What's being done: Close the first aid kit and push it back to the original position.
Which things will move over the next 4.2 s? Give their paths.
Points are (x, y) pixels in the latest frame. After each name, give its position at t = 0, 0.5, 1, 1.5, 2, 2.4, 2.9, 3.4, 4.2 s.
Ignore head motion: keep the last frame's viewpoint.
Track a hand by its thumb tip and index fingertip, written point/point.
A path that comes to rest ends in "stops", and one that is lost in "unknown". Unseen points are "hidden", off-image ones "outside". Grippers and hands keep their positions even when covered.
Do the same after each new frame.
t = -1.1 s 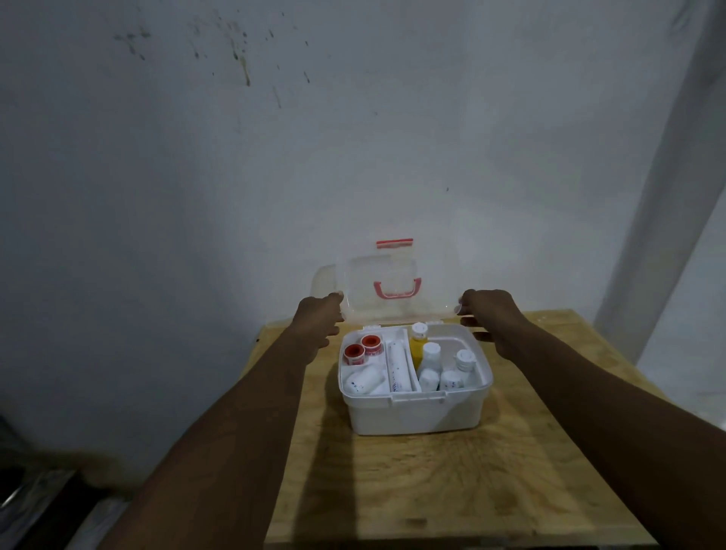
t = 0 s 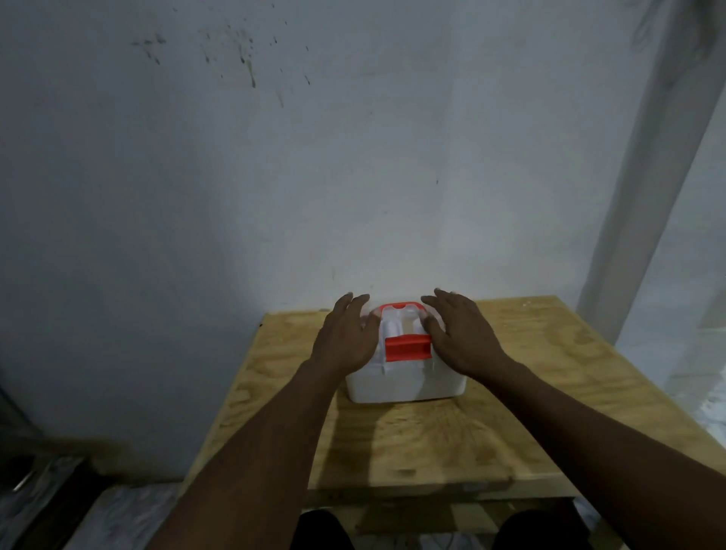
white first aid kit with clear lid and red latch: (405, 354) (405, 355) (405, 354) (406, 354) (415, 339) (429, 299) (434, 311) (433, 310) (427, 297)
left hand: (375, 312)/(366, 296) (375, 314)/(366, 295) (375, 313)/(365, 293) (345, 314)/(347, 329) (354, 299)/(369, 314) (375, 266)/(385, 280) (383, 276)/(370, 290) (418, 314)/(405, 278) (417, 307)/(401, 273)
right hand: (421, 312)/(424, 300) (409, 372)/(422, 296) (407, 373)/(422, 298) (459, 312)/(451, 322) (465, 299)/(454, 311) (474, 256)/(465, 270) (474, 272)/(487, 281) (446, 313)/(461, 274) (436, 304)/(449, 273)

